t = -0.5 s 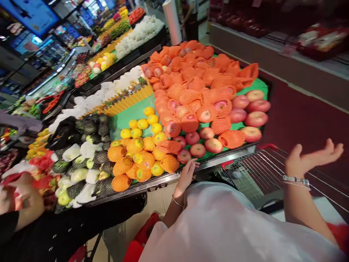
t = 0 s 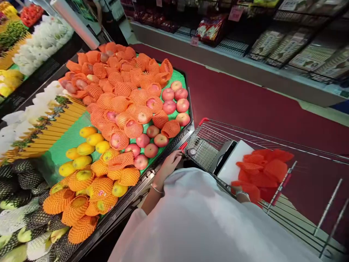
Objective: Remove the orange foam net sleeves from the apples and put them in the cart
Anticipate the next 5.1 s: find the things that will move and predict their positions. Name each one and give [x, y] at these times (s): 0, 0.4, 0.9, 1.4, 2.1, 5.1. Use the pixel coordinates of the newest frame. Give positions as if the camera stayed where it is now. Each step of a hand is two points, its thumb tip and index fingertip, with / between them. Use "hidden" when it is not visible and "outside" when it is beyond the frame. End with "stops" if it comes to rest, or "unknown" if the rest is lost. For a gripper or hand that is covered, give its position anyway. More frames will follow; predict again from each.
orange foam net sleeve: hidden [227, 169] [153, 161] [151, 171] [152, 174] [144, 167]
left hand: [181, 156]/[183, 151] [185, 156]/[187, 152] [136, 171]/[136, 162] [143, 177]/[143, 178] [147, 181]/[148, 185] [143, 169]/[143, 164]

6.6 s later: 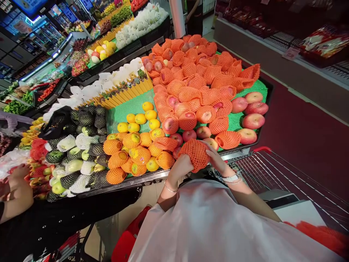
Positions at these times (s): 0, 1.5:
orange foam net sleeve: [194, 154] [178, 156]
large red apple: [194, 155] [179, 157]
right hand: [204, 149]/[197, 142] [188, 157]/[190, 154]

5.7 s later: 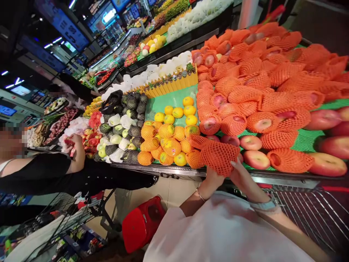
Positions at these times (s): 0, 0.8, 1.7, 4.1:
orange foam net sleeve: [219, 156] [268, 156] [326, 130] [326, 136]
large red apple: [220, 157] [268, 152] [327, 130] [324, 137]
left hand: [228, 170]/[229, 163] [263, 173]/[240, 148] [254, 178]/[261, 169] [229, 169]/[233, 165]
right hand: [228, 160]/[224, 150] [276, 167]/[265, 151] [303, 142]/[311, 120] outside

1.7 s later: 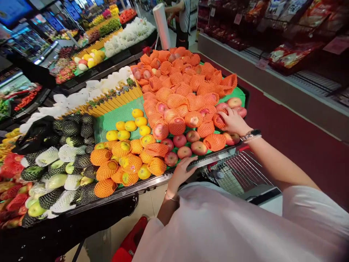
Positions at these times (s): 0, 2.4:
left hand: [198, 168]/[200, 158] [181, 168]/[183, 162]
right hand: [218, 129]/[216, 113] [262, 166]/[263, 165]

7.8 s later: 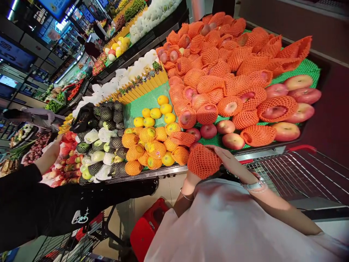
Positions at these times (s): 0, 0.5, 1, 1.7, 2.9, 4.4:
orange foam net sleeve: [203, 161] [201, 160] [219, 148] [214, 151] [209, 145] [212, 147]
small red apple: [202, 159] [201, 160] [219, 148] [214, 151] [209, 145] [212, 147]
orange foam net sleeve: [182, 138] [182, 138] [182, 138] [182, 138] [185, 140] [198, 160]
right hand: [213, 149]/[204, 148] [216, 151]/[216, 153] [228, 145]/[224, 136] [223, 158]/[243, 137] [209, 151]/[208, 138] [207, 163]/[200, 156]

